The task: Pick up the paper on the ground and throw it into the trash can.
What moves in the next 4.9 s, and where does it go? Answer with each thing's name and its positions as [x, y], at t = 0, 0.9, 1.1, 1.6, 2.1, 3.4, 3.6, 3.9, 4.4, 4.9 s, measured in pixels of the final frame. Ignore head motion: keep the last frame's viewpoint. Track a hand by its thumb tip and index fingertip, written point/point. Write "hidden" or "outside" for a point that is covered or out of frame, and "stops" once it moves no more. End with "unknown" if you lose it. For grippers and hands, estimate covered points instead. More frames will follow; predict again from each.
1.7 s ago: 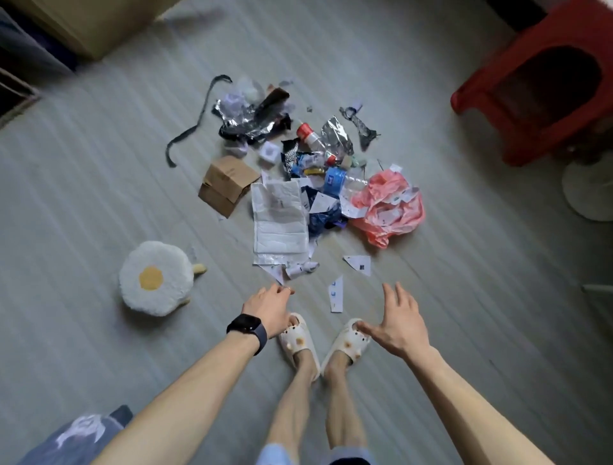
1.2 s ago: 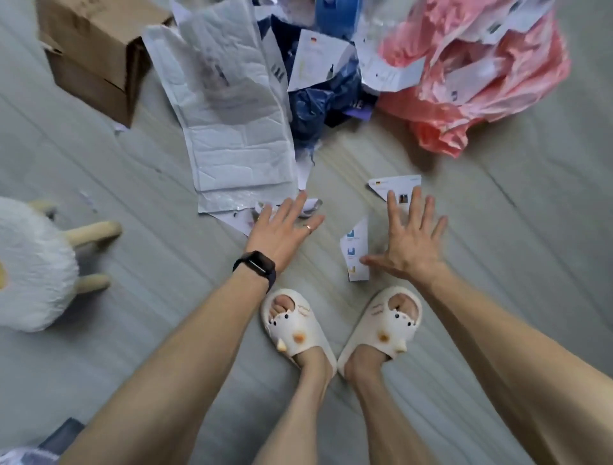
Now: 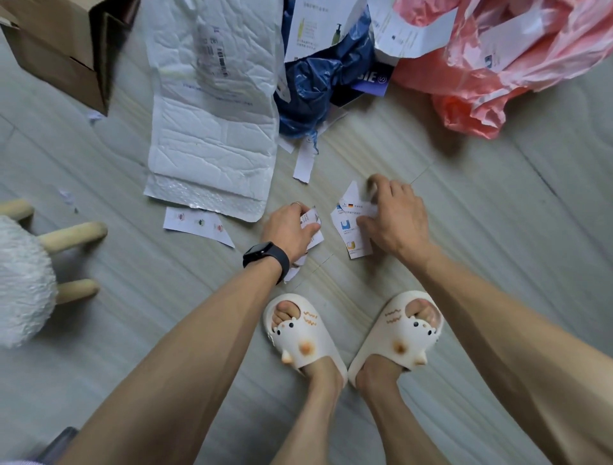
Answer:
crumpled printed paper strip: [308, 233] [311, 233] [312, 238] hidden hidden hidden hidden hidden outside outside
bunch of printed paper scraps: [352, 221] [358, 243] [396, 249] hidden hidden hidden hidden hidden outside outside
right hand: [364, 218]/[371, 182] [369, 229]/[376, 229] [416, 240]/[426, 244] unknown

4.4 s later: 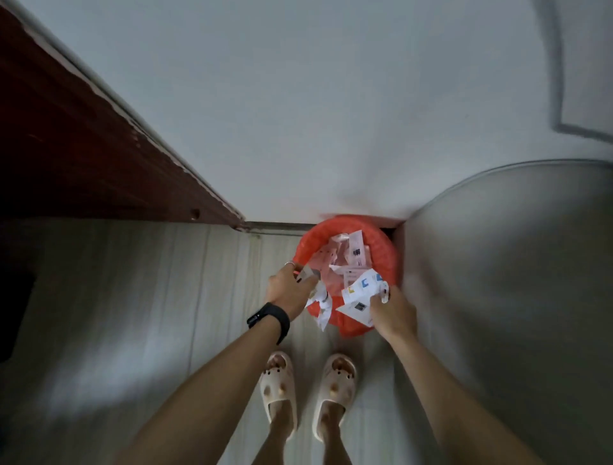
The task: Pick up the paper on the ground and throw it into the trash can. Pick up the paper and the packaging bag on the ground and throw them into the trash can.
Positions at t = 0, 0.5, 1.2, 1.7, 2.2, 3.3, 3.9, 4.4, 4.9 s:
crumpled printed paper strip: [318, 296] [328, 279] hidden hidden hidden hidden hidden hidden hidden
bunch of printed paper scraps: [362, 296] [353, 272] hidden hidden hidden hidden hidden hidden hidden
left hand: [318, 269]/[308, 271] [335, 266]/[319, 259] [55, 412]/[71, 353] unknown
right hand: [376, 294]/[377, 289] [356, 281]/[362, 268] [127, 369]/[133, 333] unknown

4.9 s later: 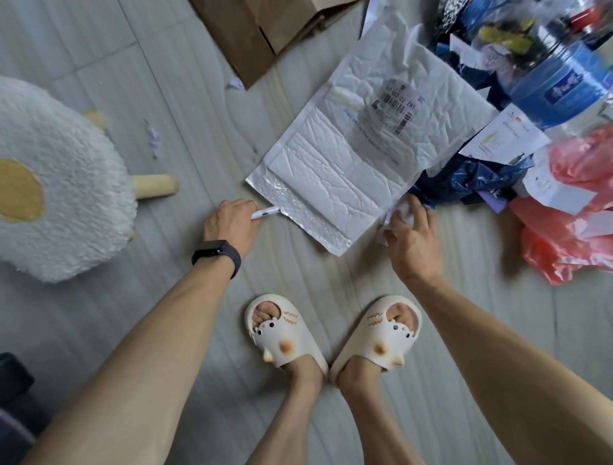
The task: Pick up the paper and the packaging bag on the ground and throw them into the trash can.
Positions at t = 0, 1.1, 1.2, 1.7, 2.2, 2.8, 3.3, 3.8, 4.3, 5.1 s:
paper scrap with three small pictures: [265, 212] [290, 241] [292, 244] [322, 255] [329, 253] [368, 247] [343, 235] [270, 217] hidden hidden
small white paper strip: [395, 220] [383, 254] [383, 254] [381, 252] [396, 262] [385, 256] [350, 239] [274, 221] hidden hidden
white padded mailer bag: [369, 134] [369, 134] [369, 134] [369, 134] [369, 134] [369, 134] [369, 134] [352, 148] hidden hidden
triangular paper scrap with barcode: hidden [409, 218] [404, 224] [415, 226] [442, 282] stops
left hand: [260, 214]/[250, 220] [286, 245]/[278, 244] [288, 248]/[278, 250] [317, 255]/[312, 252] [328, 259]/[323, 250] [402, 255]/[381, 254] [344, 233]/[337, 228] [264, 210]/[259, 210] unknown
right hand: [391, 238]/[397, 225] [385, 260]/[389, 231] [384, 262]/[388, 234] [385, 260]/[389, 242] [403, 267]/[406, 261] [371, 270]/[397, 235] [372, 240]/[385, 234] [381, 205]/[385, 194] unknown

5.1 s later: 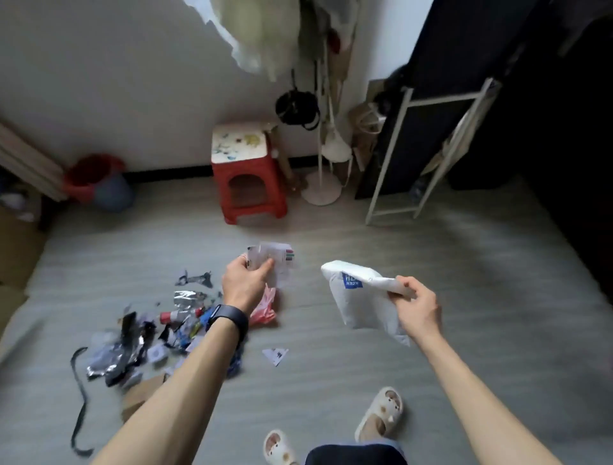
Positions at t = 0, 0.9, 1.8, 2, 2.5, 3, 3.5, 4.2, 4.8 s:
paper scrap with three small pictures: [271, 260] [610, 199] outside outside outside hidden hidden hidden hidden
small white paper strip: [275, 263] [612, 203] outside outside outside hidden hidden hidden hidden
white padded mailer bag: [366, 297] outside outside outside outside outside outside outside outside
left hand: [274, 259]/[268, 266] outside/[596, 197] outside outside outside outside outside outside outside
right hand: [390, 292]/[388, 286] outside outside outside outside outside outside outside outside

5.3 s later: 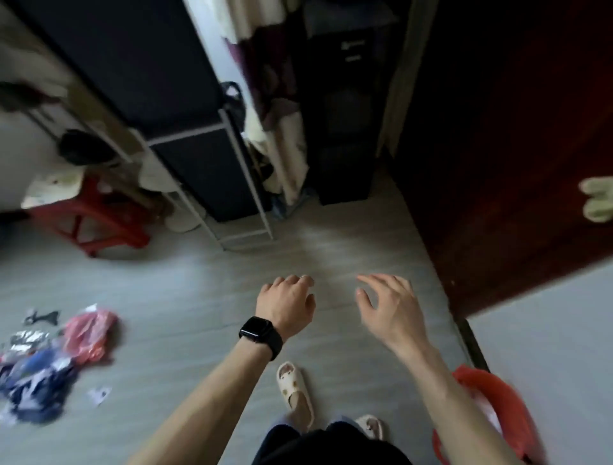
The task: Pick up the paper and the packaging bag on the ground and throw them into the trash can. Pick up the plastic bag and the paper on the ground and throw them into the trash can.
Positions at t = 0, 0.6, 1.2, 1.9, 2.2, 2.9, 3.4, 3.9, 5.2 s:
triangular paper scrap with barcode: [99, 395] [99, 395] [99, 395] [99, 395] [99, 395] [92, 398] [32, 383] outside [96, 453]
crumpled blue plastic bag with paper scraps: [40, 393] [40, 393] [40, 393] [40, 393] [40, 393] [48, 403] outside outside [58, 343]
left hand: [313, 291]/[313, 277] outside outside outside outside [45, 407]/[54, 393] outside outside [43, 351]/[66, 345]
right hand: [361, 291]/[360, 281] outside outside outside [11, 404]/[22, 389] [91, 394]/[91, 393] [24, 384]/[25, 383] outside [91, 459]/outside

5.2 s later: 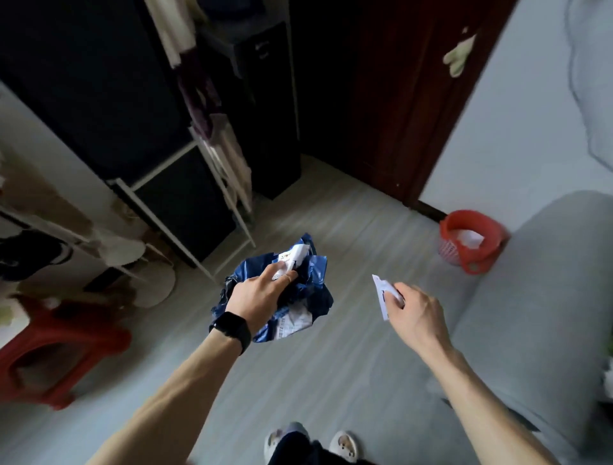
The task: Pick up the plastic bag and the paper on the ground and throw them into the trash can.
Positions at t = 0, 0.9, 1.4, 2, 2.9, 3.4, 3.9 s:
triangular paper scrap with barcode: [386, 295] [530, 186] [519, 209] [477, 244] [468, 244] hidden hidden
crumpled blue plastic bag with paper scraps: [278, 292] [467, 157] [510, 188] [463, 236] [464, 235] [455, 247] [466, 231]
left hand: [269, 309]/[290, 283] [467, 153]/[483, 151] [496, 180]/[506, 176] [460, 234]/[459, 239] [461, 243]/[469, 233] [459, 247]/[460, 245] [460, 236]/[463, 236]
right hand: [392, 293]/[404, 307] [537, 181]/[533, 186] [523, 204]/[520, 207] [480, 241]/[478, 231] [467, 241]/[477, 234] [458, 253]/[458, 251] [468, 241]/[469, 240]

